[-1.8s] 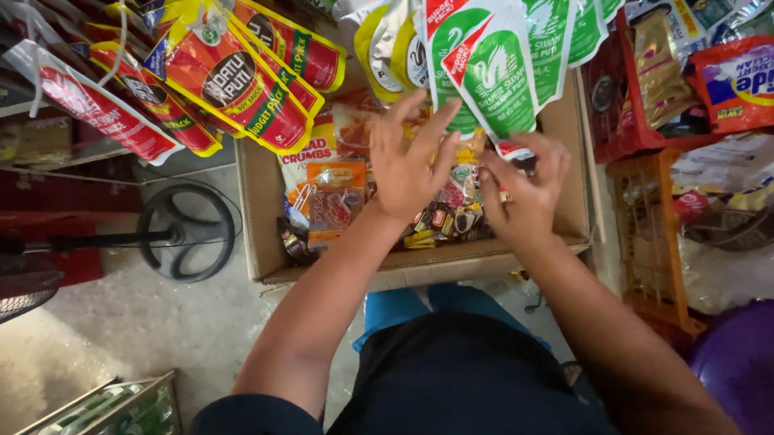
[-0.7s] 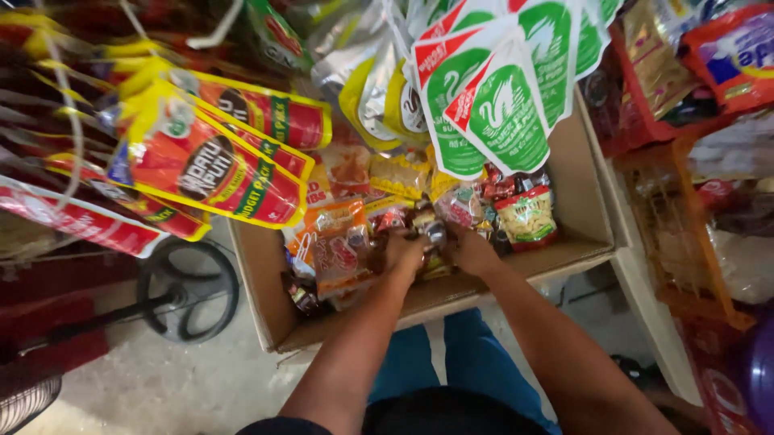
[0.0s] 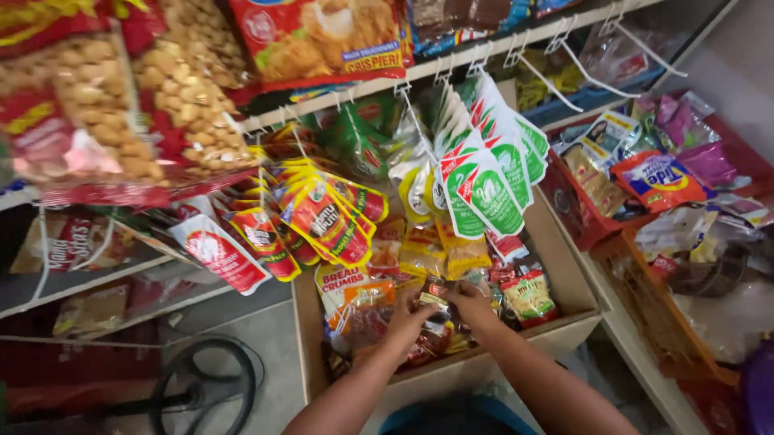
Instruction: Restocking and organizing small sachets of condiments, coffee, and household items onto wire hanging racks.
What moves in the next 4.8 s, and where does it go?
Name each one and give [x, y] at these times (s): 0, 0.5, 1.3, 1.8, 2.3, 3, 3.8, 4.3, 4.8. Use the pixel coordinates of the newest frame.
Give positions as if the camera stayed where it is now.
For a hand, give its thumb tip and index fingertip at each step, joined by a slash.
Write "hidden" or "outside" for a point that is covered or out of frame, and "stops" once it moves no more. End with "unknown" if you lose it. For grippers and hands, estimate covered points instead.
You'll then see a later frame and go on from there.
brown Great Taste coffee sachet: [435, 300] [413, 307] [463, 300] [473, 337] [462, 339] [506, 317] [449, 307] [419, 306] [586, 113]
left hand: [436, 306]/[423, 294] [419, 304]/[402, 284] [433, 306]/[422, 296] [442, 348]/[437, 337] [439, 350]/[420, 329] [472, 343]/[455, 339] [414, 301]/[415, 295] [343, 265]/[351, 257] [456, 14]/outside
right hand: [442, 292]/[444, 292] [423, 290]/[420, 282] [470, 270]/[468, 265] [489, 308]/[491, 302] [484, 323]/[485, 317] [517, 300]/[519, 300] [446, 295]/[443, 286] [421, 252]/[417, 244] outside

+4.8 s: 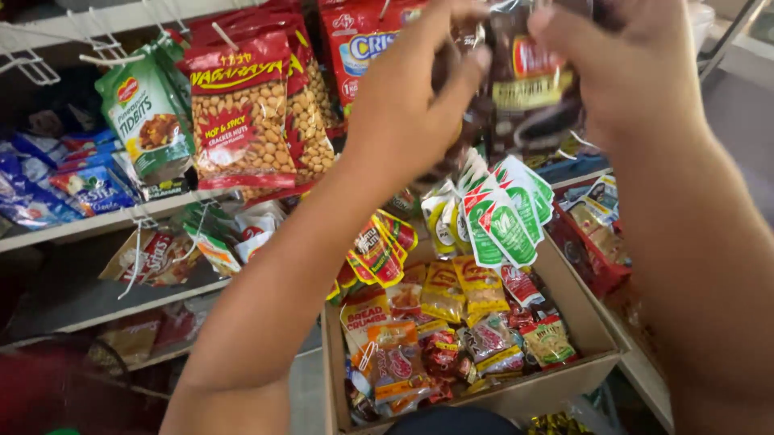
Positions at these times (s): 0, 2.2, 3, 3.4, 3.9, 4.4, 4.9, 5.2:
brown Great Taste coffee sachet: [528, 79] [622, 39] [593, 191] [578, 172] [566, 169] [555, 176] [542, 179] [529, 174]
left hand: [486, 57]/[475, 19] [587, 41]/outside [595, 167]/[590, 167] [575, 146]/[567, 146] [564, 140]/[558, 142] [566, 144]/[544, 130] [553, 133]/[530, 120] [537, 128]/[523, 120]

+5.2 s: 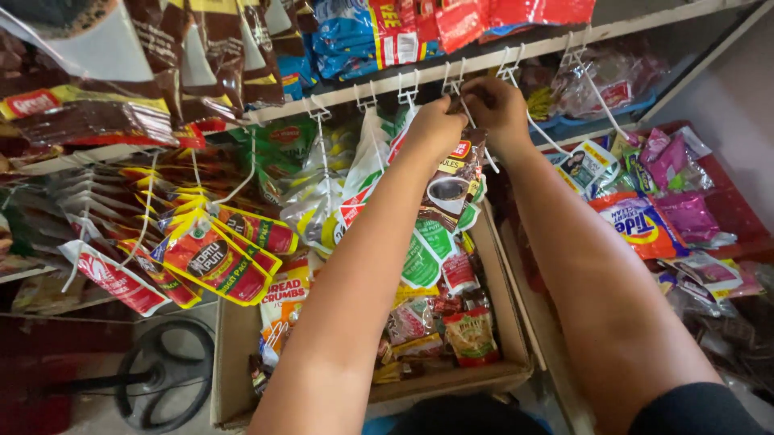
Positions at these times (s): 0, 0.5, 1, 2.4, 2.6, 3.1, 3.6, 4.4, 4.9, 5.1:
brown Great Taste coffee sachet: [452, 175] [448, 177] [454, 115] [454, 115] [454, 115] [454, 115] [454, 115] [454, 115] hidden hidden
brown Great Taste coffee sachet: hidden hidden [469, 185] [492, 191] [491, 188] [495, 188] [492, 191] [482, 162] [468, 132] [465, 116]
left hand: [465, 116]/[454, 98] [458, 118]/[451, 108] [443, 133]/[452, 123] [477, 178]/[475, 173] [476, 173]/[474, 169] [479, 174]/[478, 169] [478, 170]/[474, 168] [470, 155]/[467, 139] [460, 119]/[457, 104] [461, 112]/[453, 100]
right hand: [467, 98]/[465, 92] [471, 112]/[469, 93] [510, 162]/[498, 154] [503, 174]/[499, 171] [503, 168]/[500, 165] [506, 170]/[500, 167] [497, 175]/[495, 166] [485, 145]/[485, 134] [474, 112]/[474, 96] [470, 105]/[475, 87]

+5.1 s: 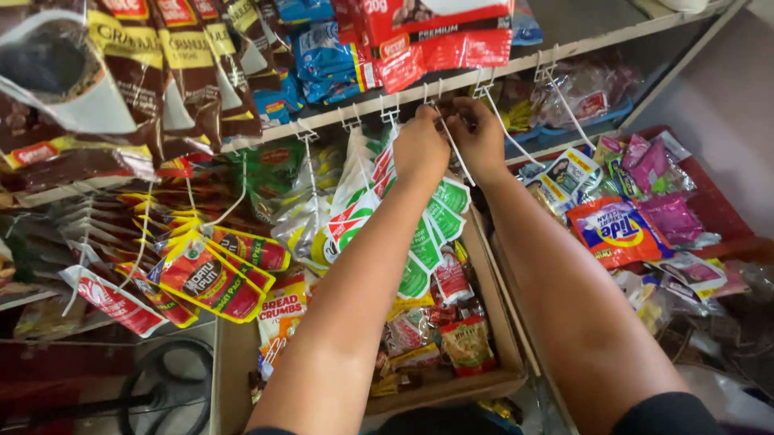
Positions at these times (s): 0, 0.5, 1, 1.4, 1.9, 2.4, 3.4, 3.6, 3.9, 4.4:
brown Great Taste coffee sachet: [449, 130] [451, 125] [426, 175] stops
brown Great Taste coffee sachet: hidden hidden hidden hidden hidden hidden [426, 337] [437, 338] [461, 328] [466, 286]
left hand: [442, 128]/[433, 117] [432, 135]/[430, 121] [449, 314]/[458, 299] [405, 366]/[408, 362] [424, 367]/[424, 364] [457, 342]/[467, 329] [410, 353]/[411, 348] [418, 368]/[418, 366] [423, 387]/[422, 383] [451, 288]/[446, 260]
right hand: [451, 121]/[454, 104] [468, 139]/[477, 116] [465, 268]/[463, 261] [415, 367]/[414, 358] [433, 364]/[434, 351] [439, 368]/[450, 364] [433, 350]/[430, 350] [446, 338]/[442, 333] [467, 327]/[471, 317] [490, 267]/[478, 259]

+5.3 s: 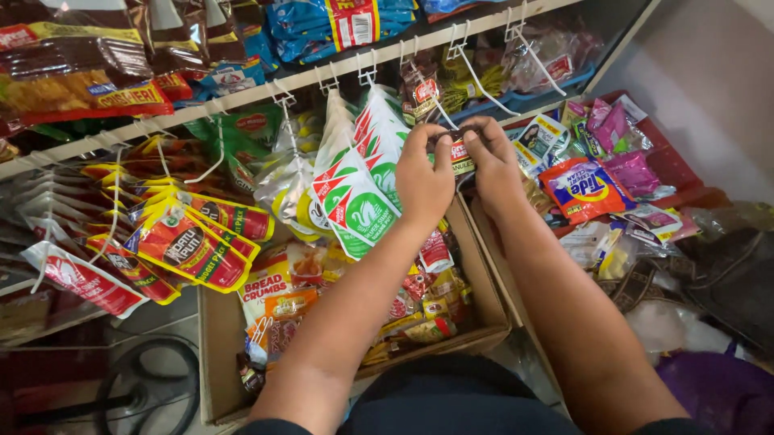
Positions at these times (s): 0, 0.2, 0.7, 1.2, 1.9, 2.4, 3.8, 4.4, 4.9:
brown Great Taste coffee sachet: [460, 157] [460, 156] [448, 136] [435, 106] [427, 104] stops
brown Great Taste coffee sachet: hidden hidden hidden hidden hidden hidden hidden [451, 259] [440, 213]
left hand: [448, 138]/[440, 132] [446, 137]/[439, 132] [449, 135]/[429, 107] [437, 115]/[419, 82] [457, 245]/[456, 216] [431, 238]/[436, 233] [431, 262]/[431, 269] [442, 241]/[448, 223] [409, 186]/[411, 176]
right hand: [468, 135]/[464, 130] [467, 134]/[462, 130] [453, 117]/[450, 109] [439, 83]/[437, 74] [466, 193]/[466, 176] [434, 259]/[442, 240] [446, 280]/[447, 272] [445, 271]/[438, 248] [435, 219]/[430, 193]

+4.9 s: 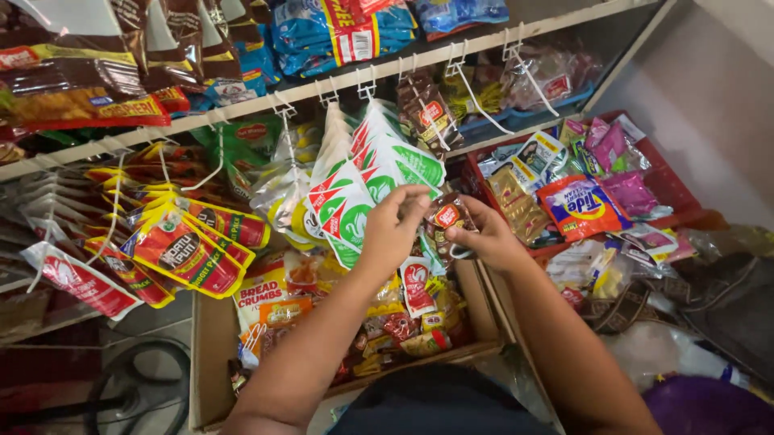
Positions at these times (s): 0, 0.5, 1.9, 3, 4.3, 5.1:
brown Great Taste coffee sachet: [450, 227] [456, 203] [445, 154] [457, 136] stops
left hand: [425, 200]/[427, 190] [445, 181]/[441, 174] [435, 141]/[434, 128] [478, 279]/[478, 272] [439, 254]/[438, 255] [429, 288]/[441, 282]
right hand: [448, 234]/[443, 207] [456, 189]/[453, 178] [447, 137]/[446, 126] [469, 248]/[469, 246] [439, 279]/[442, 264] [454, 276]/[456, 266]

